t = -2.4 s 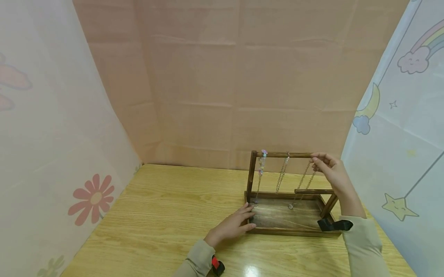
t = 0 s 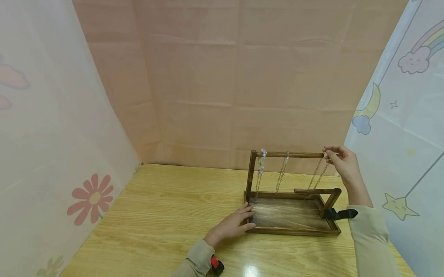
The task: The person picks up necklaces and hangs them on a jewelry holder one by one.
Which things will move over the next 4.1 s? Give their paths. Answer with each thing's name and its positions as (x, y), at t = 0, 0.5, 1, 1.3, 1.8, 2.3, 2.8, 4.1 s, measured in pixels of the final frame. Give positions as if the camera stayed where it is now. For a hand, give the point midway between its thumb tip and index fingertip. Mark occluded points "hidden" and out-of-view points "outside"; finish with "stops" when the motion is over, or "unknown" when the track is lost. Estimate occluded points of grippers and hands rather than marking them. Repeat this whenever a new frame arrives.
thin gold chain necklace: (318, 175) (316, 175) (313, 175) (310, 175) (306, 175) stops
right hand: (331, 150) (328, 149) (324, 150) (320, 150) (318, 152) (318, 157) (318, 161) unknown

